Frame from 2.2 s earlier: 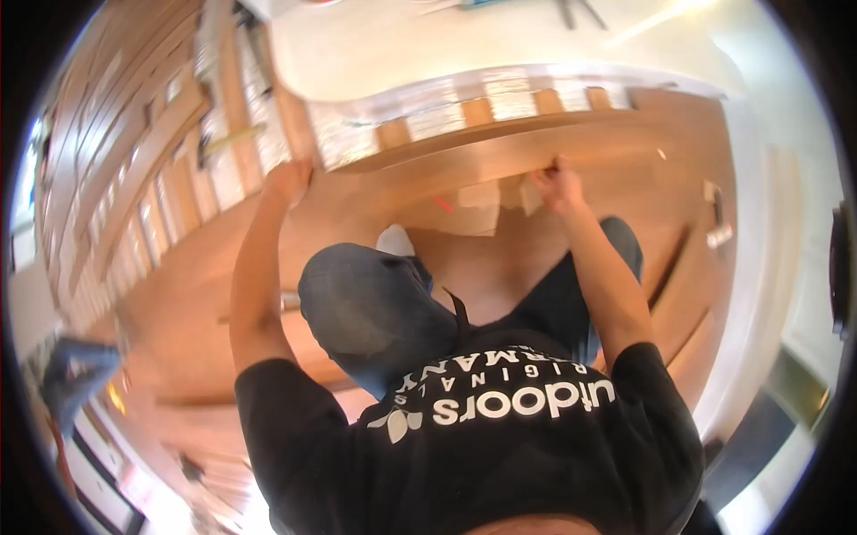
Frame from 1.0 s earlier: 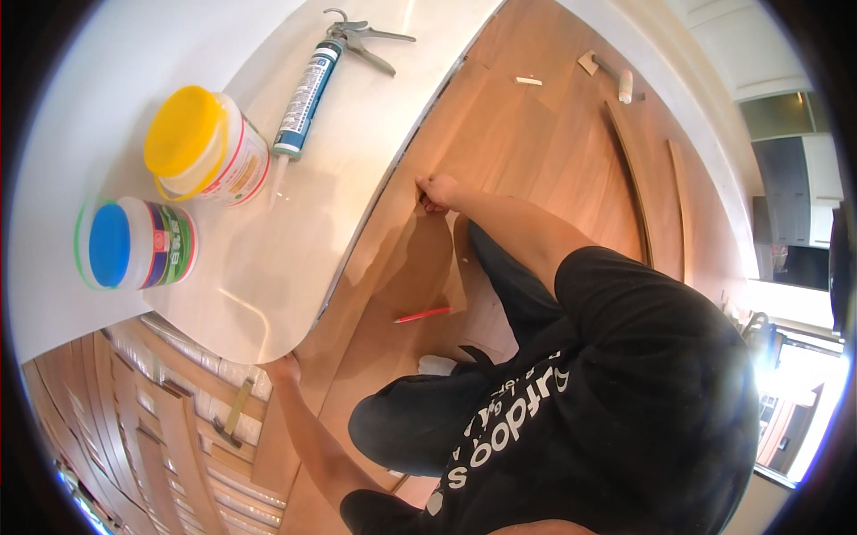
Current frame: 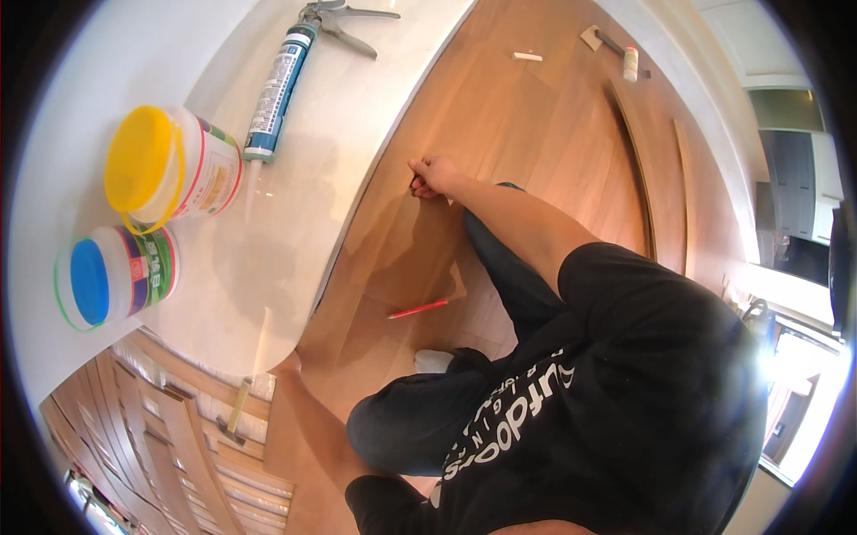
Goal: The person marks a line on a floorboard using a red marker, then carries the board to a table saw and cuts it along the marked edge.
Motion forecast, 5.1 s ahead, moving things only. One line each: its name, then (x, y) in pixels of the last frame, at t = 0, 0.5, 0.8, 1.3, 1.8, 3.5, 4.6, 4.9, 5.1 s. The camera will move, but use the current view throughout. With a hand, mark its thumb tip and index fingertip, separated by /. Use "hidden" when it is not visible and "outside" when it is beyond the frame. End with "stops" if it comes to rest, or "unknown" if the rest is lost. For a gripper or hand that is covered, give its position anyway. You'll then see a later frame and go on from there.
long wooden floorboard: (348, 284) (347, 285) (346, 286) (353, 284) (341, 295) (340, 297) (336, 301) (342, 291) (347, 292)
left hand: (280, 327)/(267, 324) (290, 333)/(276, 324) (296, 334)/(278, 322) (320, 337)/(285, 330) (325, 336)/(285, 327) (339, 356)/(288, 332) (340, 361)/(285, 336) (339, 360)/(282, 338) (337, 363)/(279, 344)
right hand: (411, 160)/(416, 175) (410, 162)/(413, 176) (410, 162)/(415, 176) (411, 160)/(417, 172) (409, 156)/(417, 167) (404, 243)/(381, 210) (411, 235)/(394, 192) (410, 239)/(397, 194) (406, 220)/(393, 180)

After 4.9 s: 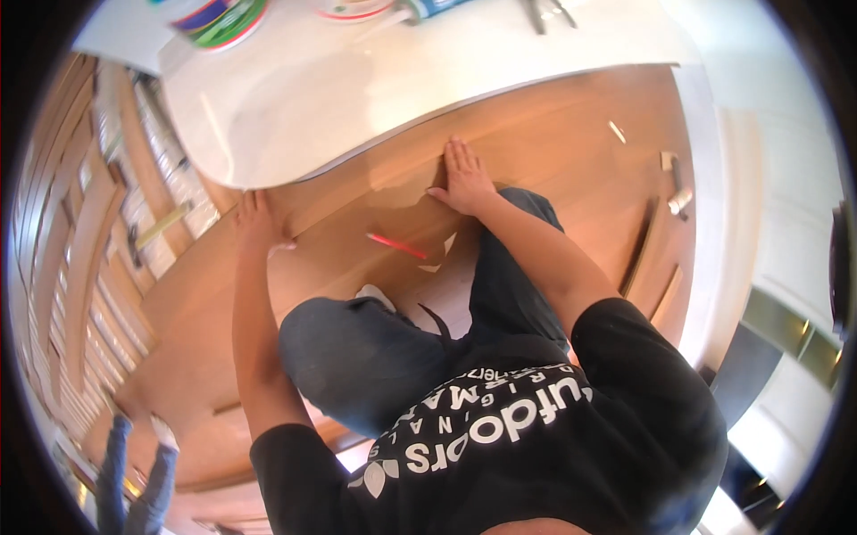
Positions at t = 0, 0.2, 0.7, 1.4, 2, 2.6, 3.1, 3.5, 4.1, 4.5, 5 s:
long wooden floorboard: (345, 185) (350, 188) (375, 170) (375, 162) (333, 191) (327, 194) (323, 199) stops
red marking pencil: (398, 246) (398, 246) (398, 246) (398, 246) (398, 246) (364, 202) (336, 187) (324, 186) (323, 185) (325, 184) (331, 183)
left hand: (291, 245)/(257, 187) (287, 247)/(251, 190) (287, 254)/(250, 199) (293, 250)/(267, 211) (298, 236)/(260, 190) stops
right hand: (435, 187)/(454, 145) (445, 169)/(459, 132) (514, 111)/(540, 96) (507, 112)/(529, 96) (434, 222)/(442, 209) (382, 223)/(373, 214) (333, 193)/(328, 182) (324, 191)/(325, 183) (323, 190)/(323, 183) (325, 189)/(326, 183) (330, 188)/(332, 181)

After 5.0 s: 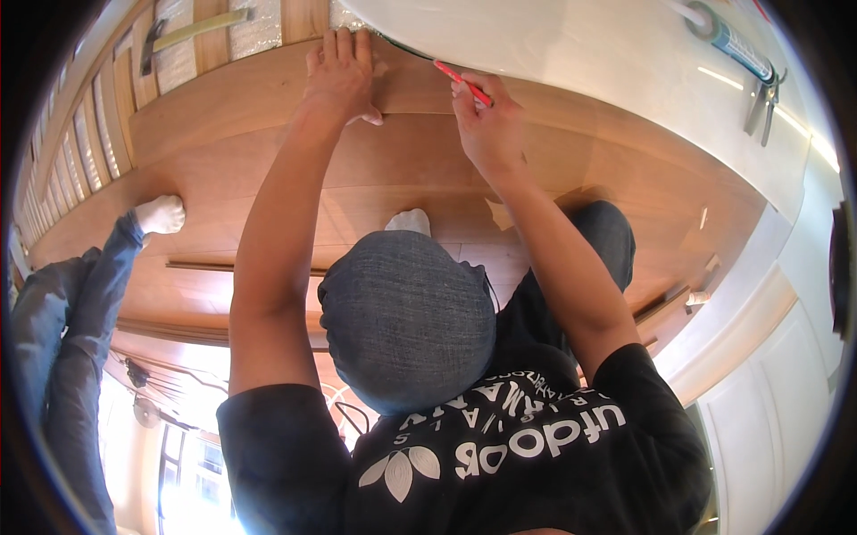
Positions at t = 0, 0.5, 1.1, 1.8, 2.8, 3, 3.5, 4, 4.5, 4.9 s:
red marking pencil: (463, 83) (462, 82) (466, 82) (497, 88) (573, 110) (558, 105) (641, 134) (642, 134) (678, 149) (689, 155)
left hand: (373, 112)/(362, 30) (372, 113)/(362, 30) (373, 113)/(362, 31) (370, 115)/(360, 31) (363, 118)/(351, 38) (356, 116)/(353, 37) (363, 121)/(359, 41) (358, 119)/(349, 49) (359, 119)/(346, 49) (360, 121)/(342, 52)
right hand: (459, 88)/(465, 82) (457, 86)/(464, 81) (465, 84)/(470, 80) (493, 89)/(497, 88) (566, 105)/(569, 108) (556, 104)/(557, 103) (632, 126)/(632, 127) (640, 133)/(638, 133) (675, 143)/(673, 144) (686, 150)/(682, 150)

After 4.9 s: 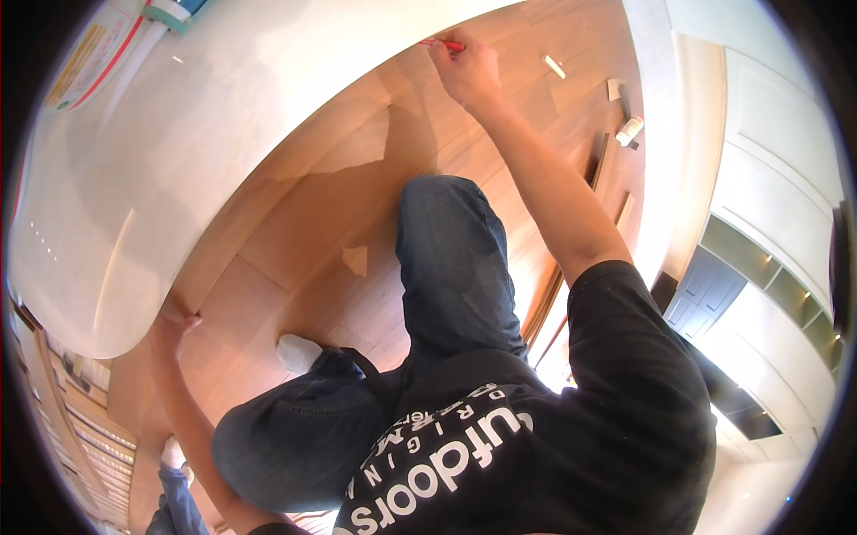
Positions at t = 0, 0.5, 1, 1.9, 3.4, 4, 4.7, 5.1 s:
long wooden floorboard: (225, 238) (225, 234) (221, 238) (224, 239) (227, 232) (224, 235) (216, 252) (205, 255)
red marking pencil: (445, 44) (440, 43) (483, 18) (437, 39) (407, 53) (506, 9) (338, 103) (251, 187)
right hand: (434, 44)/(436, 46) (435, 42)/(437, 42) (477, 21)/(478, 20) (431, 38)/(434, 39) (401, 56)/(401, 56) (494, 7)/(497, 11) (326, 113)/(339, 110) (240, 196)/(253, 191)

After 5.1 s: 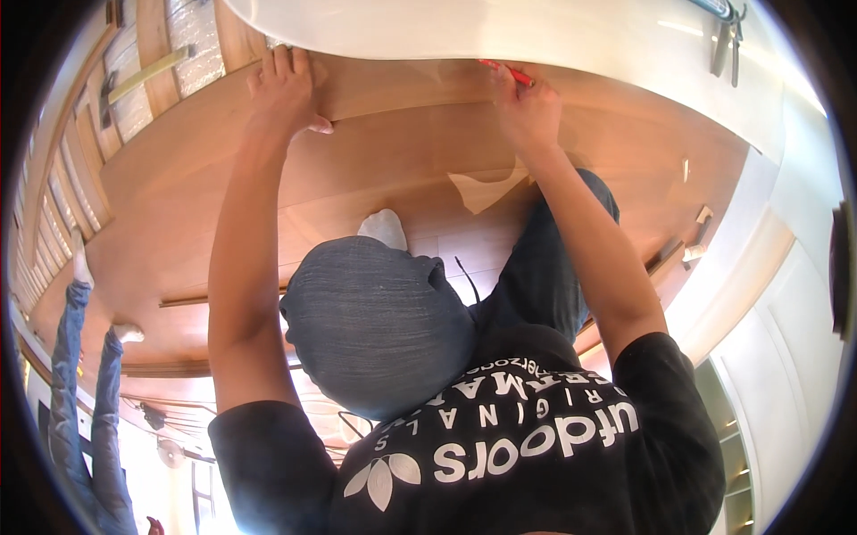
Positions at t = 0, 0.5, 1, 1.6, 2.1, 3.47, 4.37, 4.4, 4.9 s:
long wooden floorboard: (382, 86) (376, 87) (370, 88) (364, 89) (363, 87) (374, 88) (394, 88) stops
red marking pencil: (508, 72) (435, 70) (405, 72) (381, 69) (384, 70) (401, 72) (538, 77) (551, 78) (639, 96)
right hand: (497, 69)/(500, 76) (430, 71)/(434, 71) (396, 76)/(403, 70) (375, 77)/(384, 70) (378, 75)/(383, 69) (402, 72)/(404, 72) (526, 68)/(526, 76) (538, 70)/(539, 79) (633, 91)/(633, 92)

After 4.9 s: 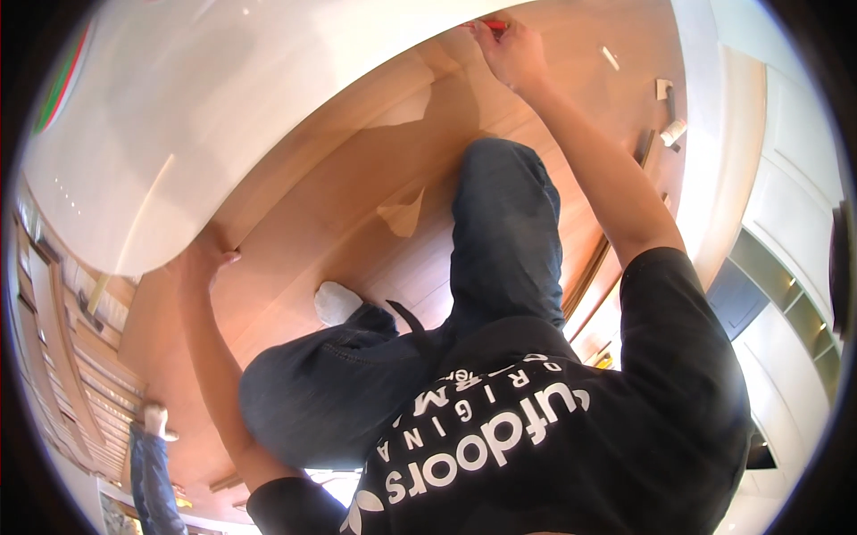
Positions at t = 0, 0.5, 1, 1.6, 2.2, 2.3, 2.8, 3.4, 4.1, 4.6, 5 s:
long wooden floorboard: (274, 181) (285, 172) (283, 167) (289, 157) (251, 195) (254, 194) (299, 138) (342, 113) (338, 105) (361, 95) (358, 96)
red marking pencil: (489, 24) (550, 3) outside (554, 101) stops
left hand: (231, 259)/(190, 214) (234, 263)/(183, 227) (231, 262)/(177, 225) (238, 265)/(180, 229) (239, 251)/(176, 211) (240, 248)/(177, 207) (236, 250)/(198, 206) (222, 262)/(183, 224) (221, 252)/(183, 210) (213, 250)/(165, 213) (224, 251)/(179, 214)
right hand: (476, 25)/(480, 24) (544, 6)/(541, 1) (569, 0)/outside (529, 119)/(545, 103) (493, 155)/(504, 130) (493, 155)/(505, 132) (513, 59)/(535, 49) (507, 40)/(531, 25) stops

